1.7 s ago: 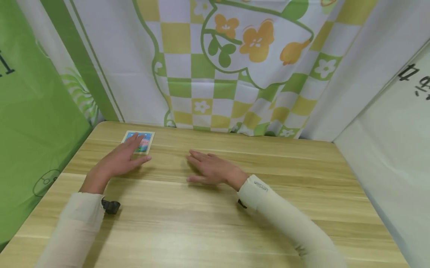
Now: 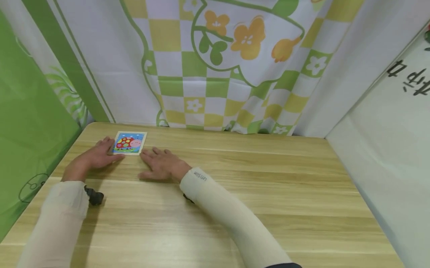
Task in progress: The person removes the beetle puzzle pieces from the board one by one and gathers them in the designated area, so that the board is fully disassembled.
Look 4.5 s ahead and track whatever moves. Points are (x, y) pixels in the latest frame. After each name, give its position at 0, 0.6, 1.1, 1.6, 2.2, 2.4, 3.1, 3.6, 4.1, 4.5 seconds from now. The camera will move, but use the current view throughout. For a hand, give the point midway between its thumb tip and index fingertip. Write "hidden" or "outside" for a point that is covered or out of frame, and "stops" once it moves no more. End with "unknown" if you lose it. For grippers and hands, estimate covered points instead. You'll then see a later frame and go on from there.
wooden beetle puzzle board: (128, 143) (129, 143) (129, 144) (140, 148) (158, 155) (165, 158) (189, 166) (195, 169) stops
left hand: (122, 147) (121, 146) (122, 147) (133, 152) (152, 159) (159, 162) (178, 170) (183, 172) (184, 172) (187, 170)
right hand: (143, 163) (143, 164) (144, 165) (154, 171) (174, 180) (182, 182) (208, 188) unknown

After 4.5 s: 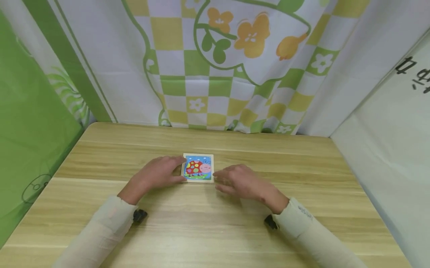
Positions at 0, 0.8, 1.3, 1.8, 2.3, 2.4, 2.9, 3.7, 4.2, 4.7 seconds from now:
left hand: (190, 170) (204, 174) stops
right hand: (218, 180) (213, 162) (212, 164) (212, 165) (212, 164) (212, 164) (212, 164) stops

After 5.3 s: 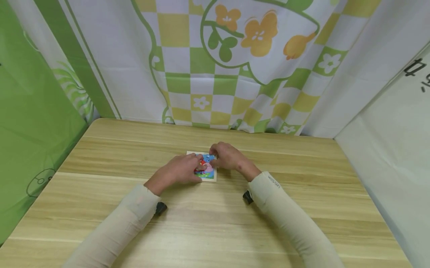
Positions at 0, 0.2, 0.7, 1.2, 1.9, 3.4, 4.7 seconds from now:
small blue corner puzzle piece: (210, 158) (209, 158) (211, 158) (215, 159) (253, 161) (287, 159) (287, 160)
right hand: (213, 158) (214, 155) (217, 153) (221, 153) (257, 155) (290, 155) (285, 153)

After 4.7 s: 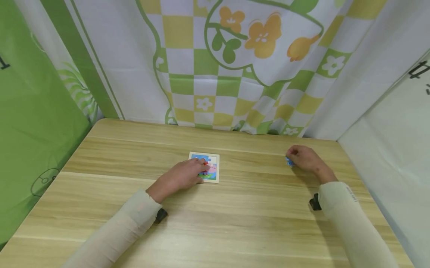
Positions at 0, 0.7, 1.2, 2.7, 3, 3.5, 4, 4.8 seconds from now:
right hand: (288, 155) (248, 152) (223, 158) (214, 158) stops

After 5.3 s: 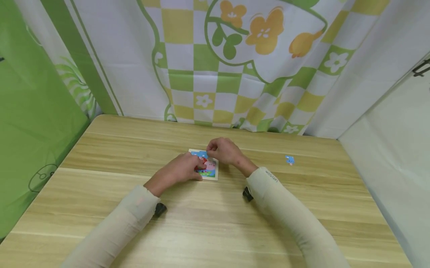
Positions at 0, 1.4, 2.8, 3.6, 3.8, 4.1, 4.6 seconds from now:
blue puzzle piece with red tab: (204, 155) (241, 152) (266, 155) stops
right hand: (211, 153) (249, 146) (272, 151) (272, 153) (272, 153) (269, 150) (248, 146)

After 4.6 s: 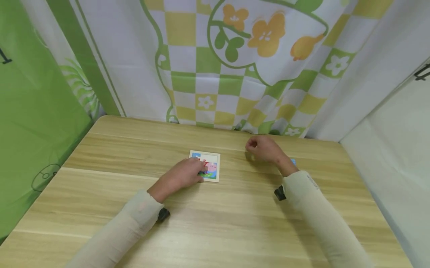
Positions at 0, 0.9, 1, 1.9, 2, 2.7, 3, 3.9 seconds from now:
blue puzzle piece with yellow tab: (196, 155) (196, 155) (196, 155) (196, 155) (196, 155) (197, 155) (198, 155) (220, 152)
right hand: (249, 148) (214, 156) (211, 156) (204, 157) (205, 157) (203, 151) (205, 152) (226, 147)

